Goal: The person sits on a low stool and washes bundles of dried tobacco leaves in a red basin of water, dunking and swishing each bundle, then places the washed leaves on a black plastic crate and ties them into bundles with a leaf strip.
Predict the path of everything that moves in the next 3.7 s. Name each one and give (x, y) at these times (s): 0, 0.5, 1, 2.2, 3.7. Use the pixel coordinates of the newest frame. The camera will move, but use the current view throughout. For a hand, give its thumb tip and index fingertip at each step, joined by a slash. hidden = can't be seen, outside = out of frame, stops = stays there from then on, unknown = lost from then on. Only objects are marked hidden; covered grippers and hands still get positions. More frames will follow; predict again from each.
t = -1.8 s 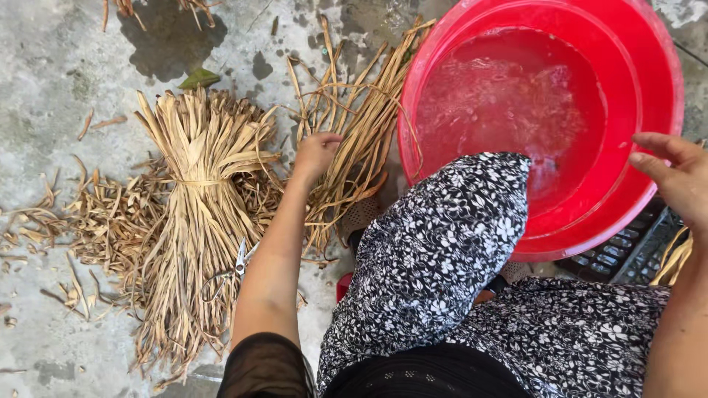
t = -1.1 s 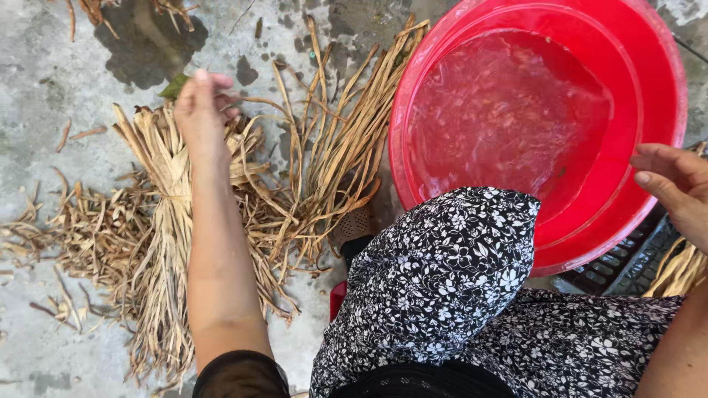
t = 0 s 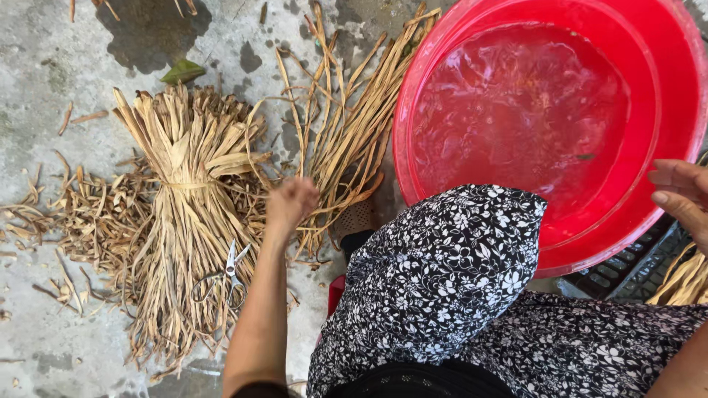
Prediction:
bunch of long dried tobacco leaves: (343, 133) (343, 133) (343, 133) (305, 95) (454, 44)
single dried leaf strip: (254, 160) (274, 90) (331, 68) hidden hidden
left hand: (309, 182)/(310, 180) (263, 70)/(261, 72) (329, 112)/(314, 84) (328, 116)/(325, 112) (332, 178)/(328, 161)
right hand: (656, 191)/(660, 165) (657, 186)/(659, 157) (653, 191)/(653, 161) (644, 195)/(649, 161) (614, 56)/(650, 40)

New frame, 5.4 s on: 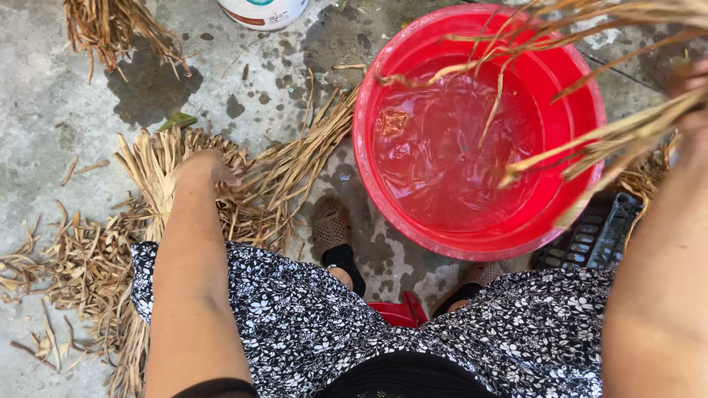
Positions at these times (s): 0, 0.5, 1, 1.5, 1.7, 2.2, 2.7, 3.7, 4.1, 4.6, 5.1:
bunch of long dried tobacco leaves: hidden (509, 140) (480, 134) (470, 127) (488, 121) (489, 129) (475, 111) (474, 110) (463, 111) (469, 120) (483, 139)
left hand: (241, 188)/(216, 167) (273, 125)/(254, 106) (417, 137)/(412, 129) (425, 113)/(421, 95) (408, 70)/(412, 63) (423, 131)/(412, 131) (453, 117)/(457, 126) (458, 133)/(459, 149) (444, 124)/(449, 135) (445, 163)/(449, 140) (459, 139)/(448, 152)

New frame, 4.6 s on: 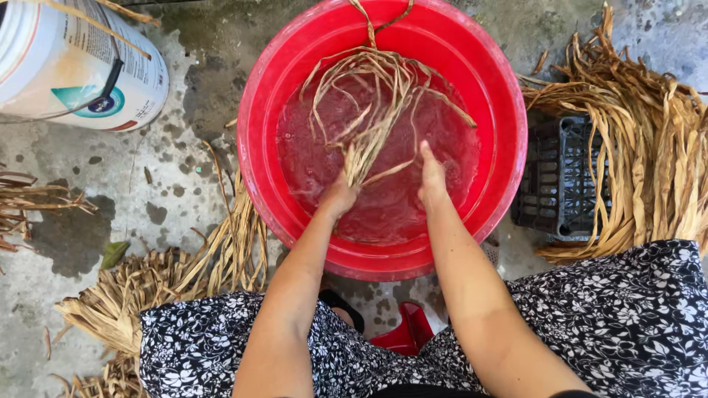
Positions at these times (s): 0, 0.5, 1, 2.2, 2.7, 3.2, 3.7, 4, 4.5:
bunch of long dried tobacco leaves: (376, 122) (399, 136) (373, 132) (387, 158) (351, 164) (349, 165) (350, 181) (398, 185) (345, 174)
left hand: (373, 179)/(367, 152) (373, 149)/(377, 158) (371, 132)/(393, 136) (418, 205)/(412, 198) (338, 124)/(360, 127) (339, 123)/(363, 134) (347, 123)/(358, 125) (398, 168)/(403, 165) (324, 118)/(345, 111)
right hand: (415, 128)/(407, 141) (384, 138)/(383, 143) (381, 130)/(386, 121) (396, 128)/(389, 133) (342, 155)/(345, 144) (349, 156)/(354, 137) (347, 152)/(351, 127) (414, 134)/(409, 134) (334, 143)/(345, 114)

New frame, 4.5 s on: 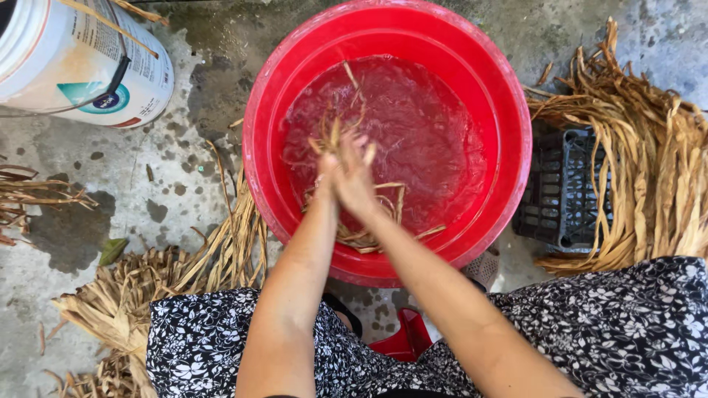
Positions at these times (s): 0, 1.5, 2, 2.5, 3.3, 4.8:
bunch of long dried tobacco leaves: (348, 177) (368, 152) (366, 139) (375, 143) (380, 145) (400, 171)
left hand: (330, 121)/(351, 115) (375, 156)/(374, 158) (373, 132)/(390, 132) (381, 140)/(388, 140) (394, 163)/(410, 165) (354, 142)/(360, 122)
right hand: (339, 146)/(351, 118) (384, 161)/(390, 146) (385, 141)/(397, 120) (414, 129)/(406, 130) (412, 155)/(412, 144) (413, 139)/(399, 143)

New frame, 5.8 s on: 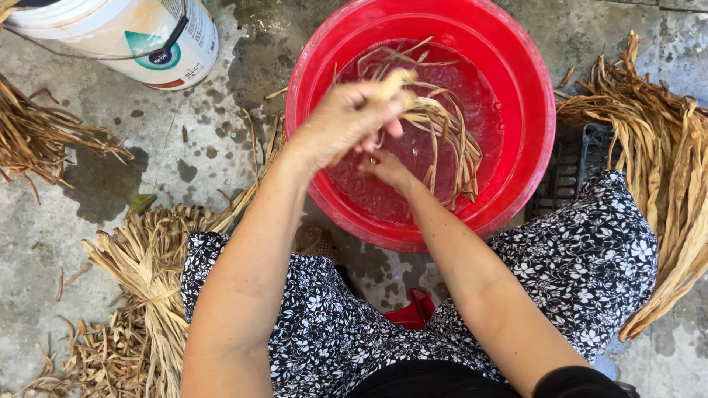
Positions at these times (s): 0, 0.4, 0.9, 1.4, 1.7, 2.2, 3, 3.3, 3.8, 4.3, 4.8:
bunch of long dried tobacco leaves: (431, 116) (419, 126) (403, 127) (399, 133) (399, 136) (411, 121) (397, 116) (393, 119) (425, 115) (405, 118) (400, 119)
left hand: (396, 103)/(403, 103) (374, 110)/(378, 111) (346, 82)/(354, 79) (365, 83)/(373, 86) (375, 92)/(382, 94) (398, 88)/(409, 89) (103, 6)/(143, 40) (237, 16)/(250, 36) (440, 114)/(441, 104) (343, 74)/(350, 72) (392, 101)/(397, 100)
right hand: (352, 165)/(355, 161) (373, 189)/(369, 187) (452, 128)/(451, 118) (437, 140)/(440, 135) (452, 113)/(453, 112) (424, 62)/(426, 52) (458, 130)/(460, 135) (459, 106)/(465, 118) (474, 44)/(466, 52) (461, 148)/(458, 140) (435, 96)/(437, 104)

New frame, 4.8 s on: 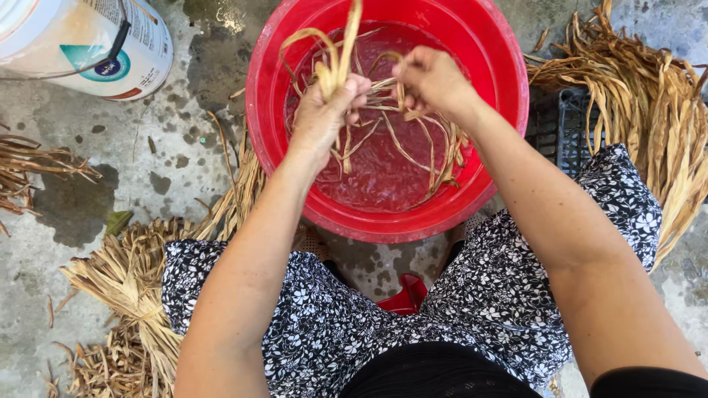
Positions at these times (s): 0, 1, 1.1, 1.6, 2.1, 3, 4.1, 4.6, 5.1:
bunch of long dried tobacco leaves: (365, 99) (359, 92) (351, 92) (358, 109) (357, 99) (348, 98) (352, 99) (350, 96) (352, 110)
left hand: (352, 82)/(359, 79) (267, 29)/(284, 31) (229, 14)/(244, 26) (239, 26)/(250, 29) (87, 16)/(110, 25) (263, 40)/(255, 22) (325, 82)/(320, 78) (346, 115)/(347, 116) (370, 127)/(370, 132)
right hand: (399, 70)/(402, 78) (350, 163)/(342, 150) (343, 177)/(335, 157) (382, 169)/(381, 178) outside (403, 123)/(403, 118) (437, 102)/(453, 100) (412, 117)/(417, 120) (370, 138)/(358, 125)

